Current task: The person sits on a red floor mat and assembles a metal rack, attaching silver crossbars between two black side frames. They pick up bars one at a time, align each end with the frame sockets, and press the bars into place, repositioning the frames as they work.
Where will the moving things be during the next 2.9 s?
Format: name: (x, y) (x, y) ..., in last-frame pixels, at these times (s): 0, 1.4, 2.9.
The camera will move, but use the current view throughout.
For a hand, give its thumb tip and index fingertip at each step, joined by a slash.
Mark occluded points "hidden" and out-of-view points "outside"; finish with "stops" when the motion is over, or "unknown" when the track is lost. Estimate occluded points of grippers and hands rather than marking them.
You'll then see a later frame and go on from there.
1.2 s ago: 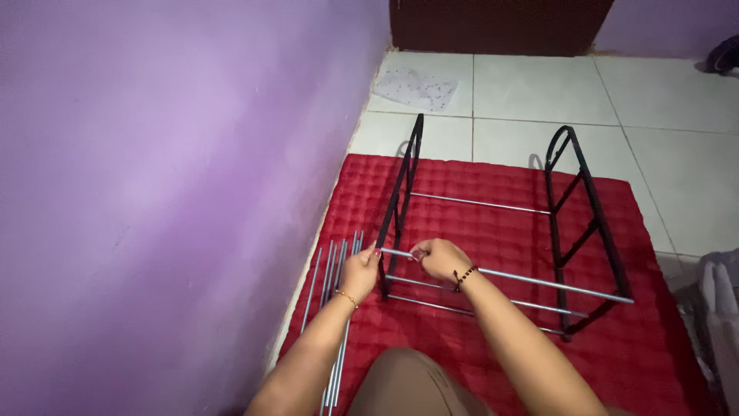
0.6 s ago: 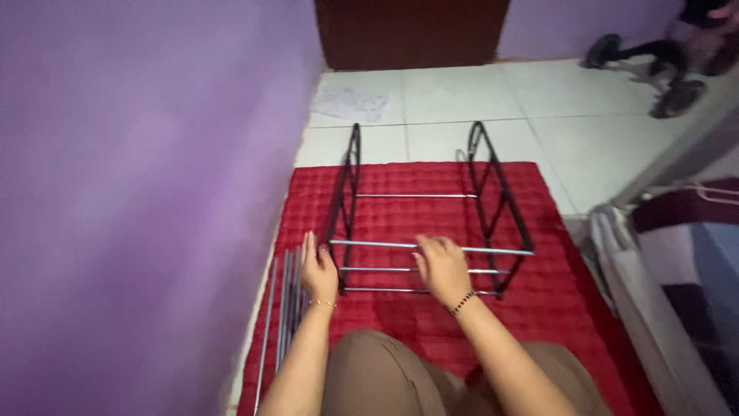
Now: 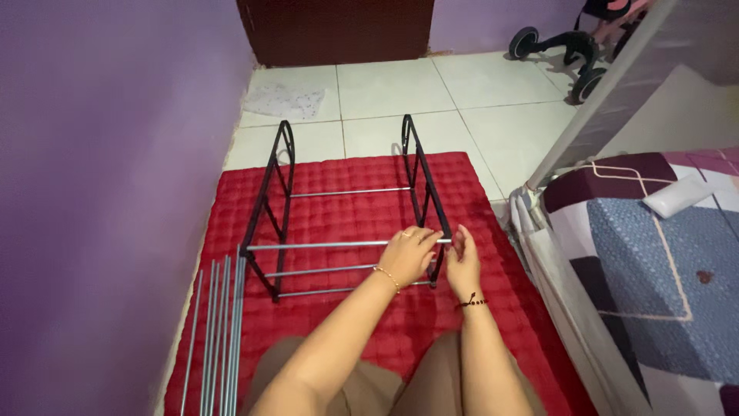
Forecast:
left hand: (433, 253)/(439, 232) (429, 239)/(432, 234) (429, 239)/(430, 239)
right hand: (450, 248)/(460, 226) (450, 238)/(445, 229) (444, 240)/(444, 229)

